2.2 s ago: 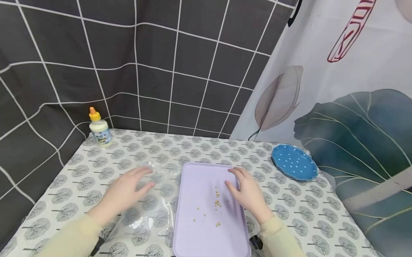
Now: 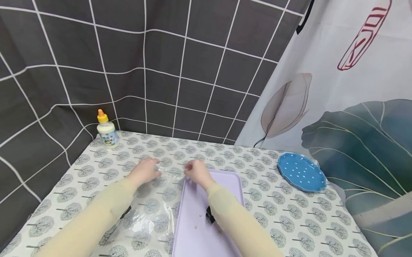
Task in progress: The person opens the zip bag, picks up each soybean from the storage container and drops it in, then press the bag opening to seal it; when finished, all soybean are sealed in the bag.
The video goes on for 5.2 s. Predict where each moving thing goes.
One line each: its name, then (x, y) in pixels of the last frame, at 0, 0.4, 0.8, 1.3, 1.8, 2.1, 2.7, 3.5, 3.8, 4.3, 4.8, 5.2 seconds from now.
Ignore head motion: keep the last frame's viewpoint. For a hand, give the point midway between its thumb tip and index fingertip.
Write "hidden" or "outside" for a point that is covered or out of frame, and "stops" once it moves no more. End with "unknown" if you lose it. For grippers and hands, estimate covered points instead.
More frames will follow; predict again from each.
clear plastic zip bag: (151, 210) (152, 209) (151, 208) (150, 209) (150, 205) (153, 202) (160, 210) (165, 209) (162, 201) (157, 195) (155, 196) (154, 197)
left hand: (162, 167) (160, 169) (158, 173) (157, 170) (157, 172) (169, 176) (183, 181) (190, 179) (190, 182) (193, 184) (192, 190) (189, 189)
right hand: (186, 171) (182, 174) (183, 175) (180, 173) (182, 173) (180, 176) (187, 187) (196, 185) (195, 185) (193, 188) (190, 196) (189, 200)

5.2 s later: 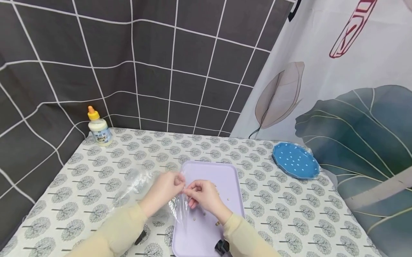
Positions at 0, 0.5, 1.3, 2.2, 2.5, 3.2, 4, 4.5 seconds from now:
clear plastic zip bag: (151, 193) (151, 195) (156, 195) (157, 196) (157, 198) (158, 200) stops
left hand: (186, 184) (191, 187) (190, 188) (189, 193) (191, 191) (192, 192) (191, 196) (191, 199)
right hand: (187, 194) (189, 194) (201, 192) (202, 196) (204, 196) (203, 195) (196, 207) (199, 209)

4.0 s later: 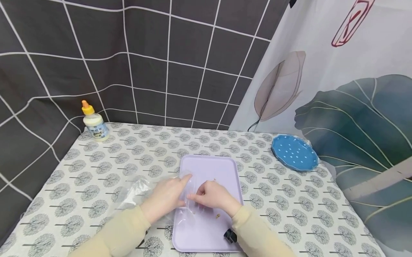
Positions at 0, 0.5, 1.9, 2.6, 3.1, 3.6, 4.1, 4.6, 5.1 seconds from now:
left hand: (191, 191) (191, 194) (189, 196) (190, 195) (185, 195) (189, 203) (192, 194) (187, 196) (185, 195)
right hand: (196, 201) (199, 203) (195, 207) (195, 210) (200, 210) (199, 208) (200, 207) (211, 192) (223, 198)

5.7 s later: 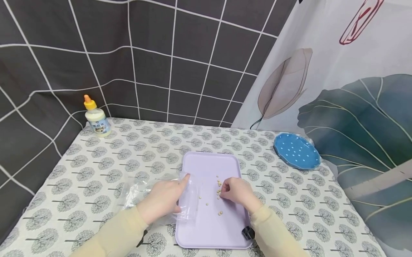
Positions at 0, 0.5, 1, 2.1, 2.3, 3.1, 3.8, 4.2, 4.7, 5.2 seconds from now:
soybean: (220, 196) (206, 193) (201, 193) hidden hidden hidden hidden hidden hidden hidden
soybean: hidden hidden hidden (218, 198) (218, 197) (206, 191) (204, 191) hidden hidden hidden
right hand: (224, 196) (208, 196) (204, 196) (221, 198) (220, 199) (208, 194) (206, 194) (216, 195) (224, 197) (223, 198)

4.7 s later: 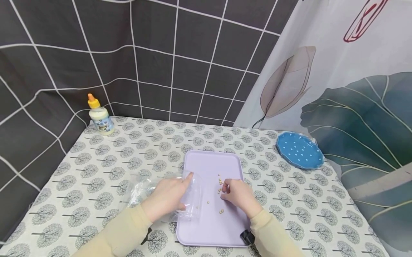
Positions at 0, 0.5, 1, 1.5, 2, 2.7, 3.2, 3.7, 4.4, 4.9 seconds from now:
soybean: (221, 194) (221, 194) (218, 189) (207, 189) (204, 190) hidden hidden hidden hidden hidden
soybean: hidden hidden hidden hidden hidden hidden (219, 192) (218, 193) (210, 191) (202, 193)
right hand: (225, 196) (224, 196) (220, 192) (209, 191) (207, 193) (220, 189) (221, 195) (220, 194) (212, 194) (204, 196)

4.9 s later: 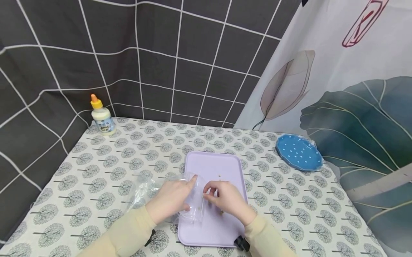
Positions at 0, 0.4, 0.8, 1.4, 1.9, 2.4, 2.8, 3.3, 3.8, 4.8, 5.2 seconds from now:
soybean: hidden hidden hidden (221, 191) (222, 191) (220, 191) (211, 187) (204, 191) (204, 193) (202, 197) (202, 197)
right hand: (206, 196) (211, 194) (221, 190) (226, 191) (225, 193) (223, 192) (213, 190) (206, 193) (213, 190) (223, 193) (223, 193)

